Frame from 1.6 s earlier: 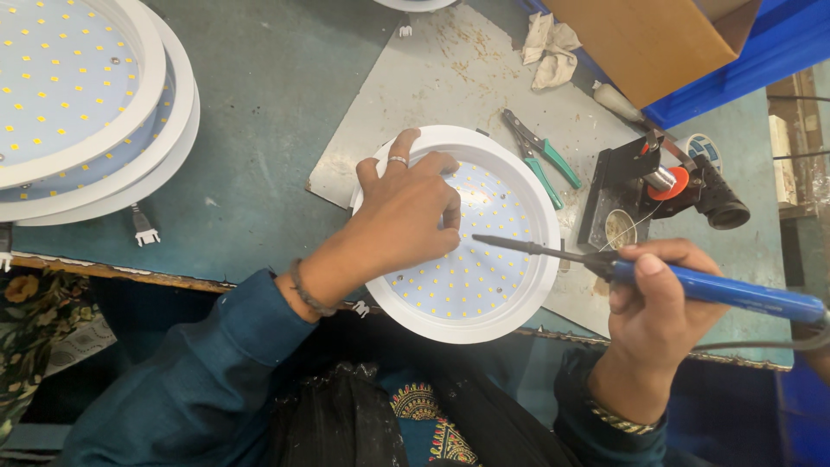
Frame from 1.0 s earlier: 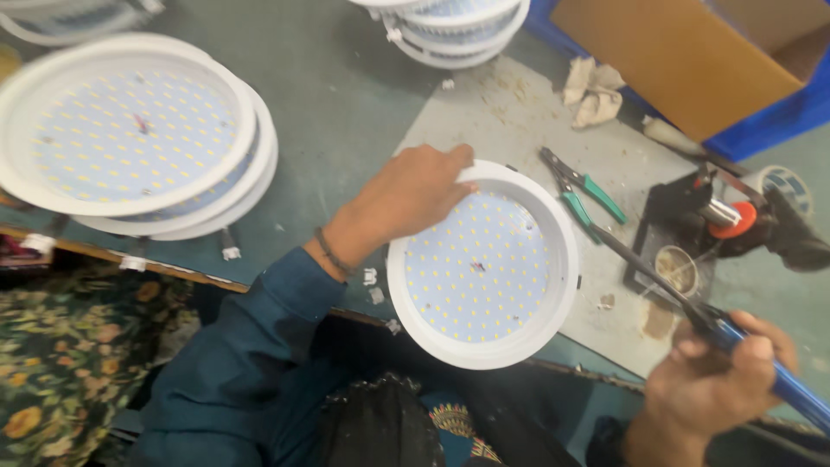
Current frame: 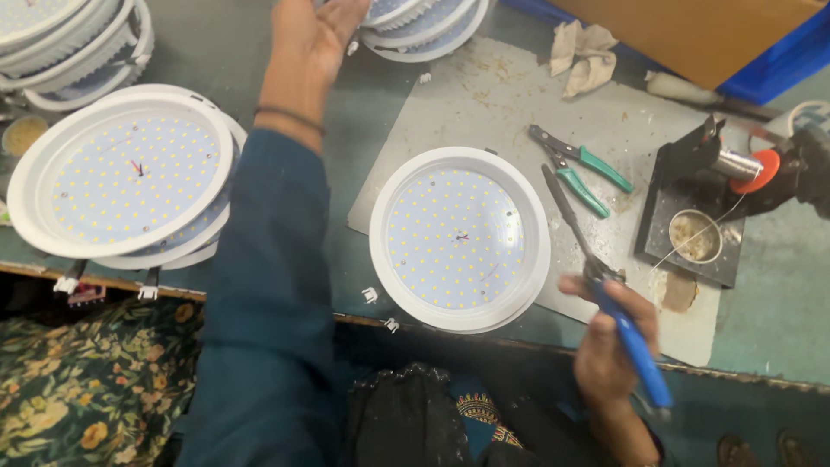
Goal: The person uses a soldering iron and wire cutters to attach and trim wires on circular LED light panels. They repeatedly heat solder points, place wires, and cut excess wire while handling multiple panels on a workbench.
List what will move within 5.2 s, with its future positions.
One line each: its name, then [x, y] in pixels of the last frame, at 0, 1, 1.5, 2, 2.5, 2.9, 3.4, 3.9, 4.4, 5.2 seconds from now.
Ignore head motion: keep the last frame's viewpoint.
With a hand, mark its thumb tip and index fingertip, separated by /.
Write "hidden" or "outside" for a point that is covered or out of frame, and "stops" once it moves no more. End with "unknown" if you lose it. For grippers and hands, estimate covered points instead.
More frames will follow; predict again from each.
blue soldering iron: [610, 298] [596, 285] [560, 248] [556, 255] [555, 251] [556, 252] [558, 248] [555, 247] [560, 248] [600, 312]
round white LED panel: [459, 239] [456, 268] [455, 284] [452, 292] [450, 291] [450, 290] [452, 287] [451, 282] [451, 281] [432, 278]
right hand: [598, 319]/[610, 286] [521, 307]/[584, 277] [519, 289]/[553, 243] [515, 296]/[551, 249] [514, 294]/[549, 246] [513, 295]/[548, 246] [517, 291]/[554, 240] [518, 290]/[551, 241] [517, 288]/[556, 240] [602, 341]/[629, 304]

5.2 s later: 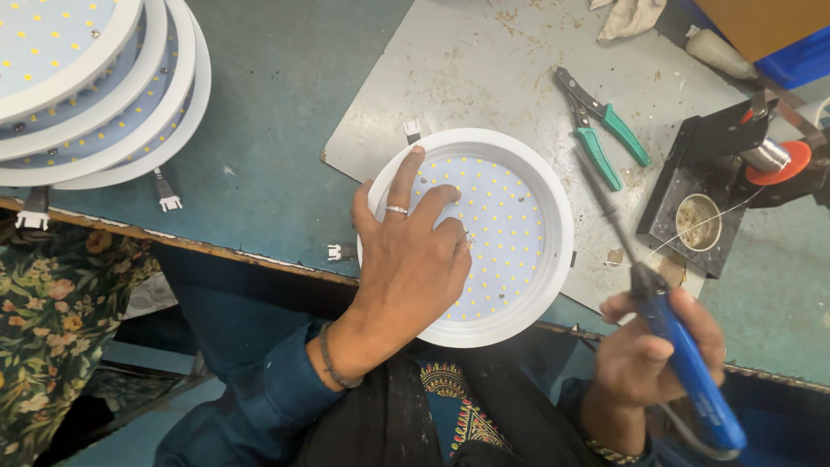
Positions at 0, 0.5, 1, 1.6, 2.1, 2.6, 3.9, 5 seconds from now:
blue soldering iron: [658, 309] [629, 324] [632, 333] [632, 325] [643, 325] [630, 328] [672, 281] [603, 218]
left hand: [463, 246]/[452, 240] [460, 246]/[449, 240] [460, 250]/[448, 244] [461, 247]/[452, 244] [461, 248]/[452, 244] [462, 248]/[452, 245] [379, 262]/[382, 227] [452, 273]/[459, 271]
right hand: [656, 345]/[693, 305] [621, 318]/[622, 301] [613, 317]/[620, 299] [612, 310]/[607, 292] [633, 314]/[620, 299] [604, 307]/[604, 294] [687, 329]/[688, 279] [540, 264]/[597, 223]

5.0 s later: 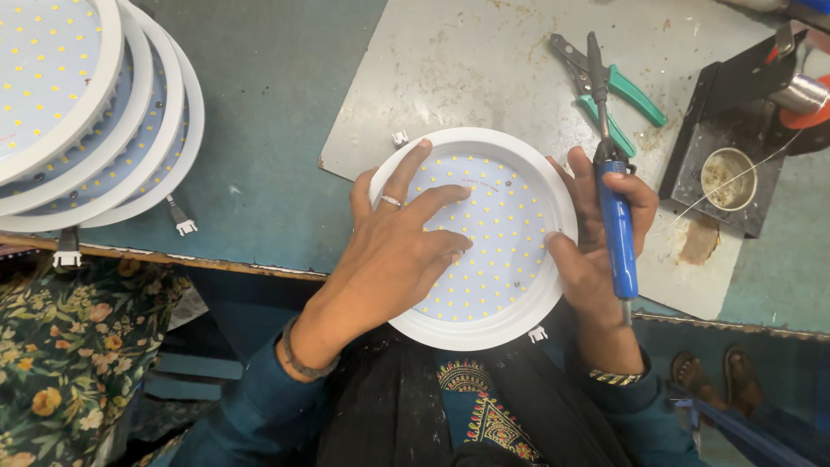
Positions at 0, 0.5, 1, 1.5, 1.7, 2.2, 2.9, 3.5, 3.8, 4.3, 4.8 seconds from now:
blue soldering iron: [612, 184] [607, 186] [618, 190] [684, 249] [698, 290] [652, 307] [653, 313] [641, 316] [650, 314] [637, 316] [649, 306]
left hand: [455, 259]/[462, 255] [463, 250]/[453, 250] [457, 257]/[457, 255] [456, 253]/[450, 257] stops
right hand: [550, 239]/[606, 190] [553, 240]/[603, 194] [555, 238]/[611, 189] [687, 286]/[716, 238] [725, 329]/[750, 284] [643, 301]/[631, 288] [639, 303]/[629, 289] [623, 308]/[615, 292] [644, 311]/[632, 292] [626, 309]/[613, 292] [646, 322]/[651, 282]

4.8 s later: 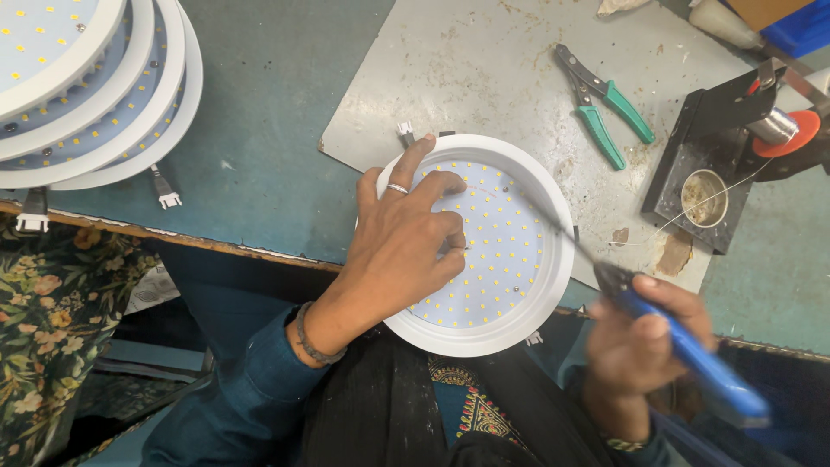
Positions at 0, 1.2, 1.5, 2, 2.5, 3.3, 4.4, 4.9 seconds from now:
blue soldering iron: [646, 309] [590, 257] [606, 271] [632, 273] [663, 252] [650, 240] [626, 243] [623, 252]
round white LED panel: hidden [466, 246] [462, 242] [490, 220] [573, 198] [569, 199] [556, 212] [520, 232]
beige cloth rag: hidden outside outside outside outside [587, 203] [540, 194] [425, 52]
left hand: [454, 257]/[449, 254] [446, 104]/[441, 43] [404, 180]/[436, 159] [412, 199]/[413, 177] [636, 17]/outside [586, 242]/[604, 208] [541, 196]/[567, 178] [498, 233]/[513, 221]
right hand: [643, 323]/[647, 286] [568, 289]/[590, 257] [572, 304]/[600, 279] [558, 304]/[621, 286] [572, 259]/[652, 251] [579, 263]/[642, 247] [571, 269]/[621, 245] [569, 277]/[618, 256]

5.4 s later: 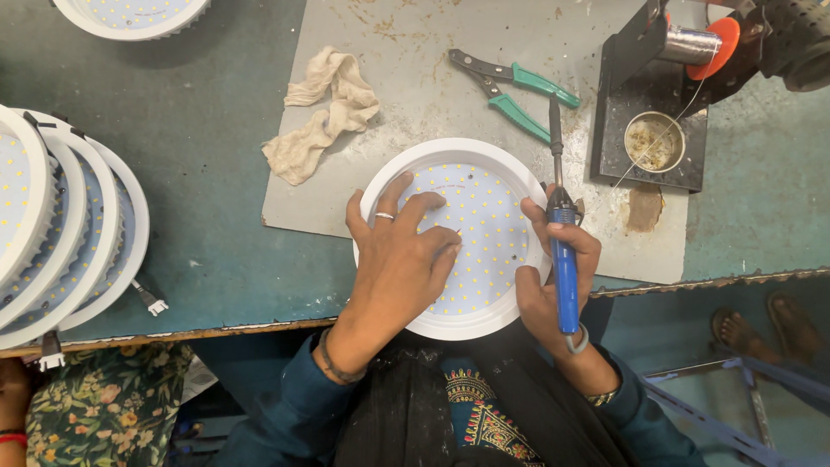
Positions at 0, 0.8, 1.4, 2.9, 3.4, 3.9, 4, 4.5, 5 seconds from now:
blue soldering iron: [562, 227] [596, 246] [768, 327] [687, 285] [633, 270] [633, 272] [643, 270] [628, 268] [645, 267]
right hand: [530, 265]/[552, 234] [554, 270]/[590, 247] [780, 315]/[756, 300] [688, 262]/[663, 260] [617, 251]/[600, 249] [609, 251]/[597, 248] [621, 248]/[608, 247] [607, 248]/[595, 245] [627, 245]/[614, 242]

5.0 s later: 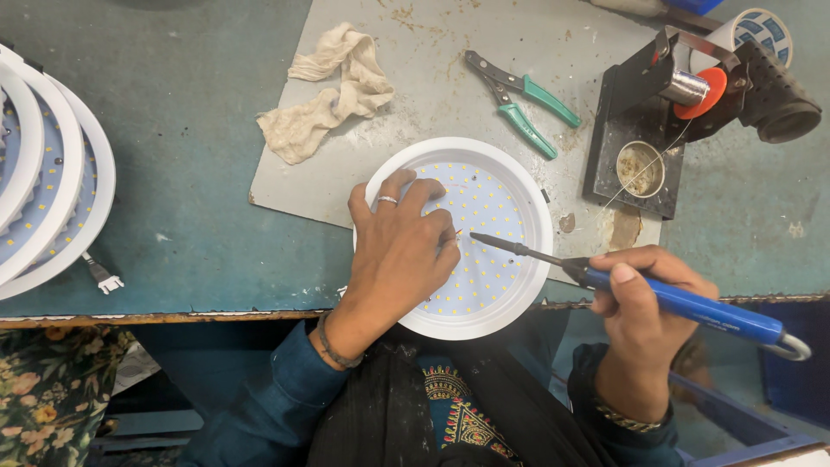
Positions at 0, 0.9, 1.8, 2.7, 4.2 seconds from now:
blue soldering iron: [633, 287] [623, 282] [635, 281] [654, 273] [507, 209]
round white LED panel: [454, 237] [454, 237] [454, 237] [449, 229] [415, 227]
left hand: [450, 242]/[443, 241] [449, 242]/[444, 239] [447, 242]/[442, 239] [415, 306]/[385, 264] [401, 247]/[407, 240]
right hand: [620, 265]/[605, 260] [611, 263]/[596, 259] [628, 262]/[603, 261] [679, 273]/[650, 261] [488, 258]/[495, 207]

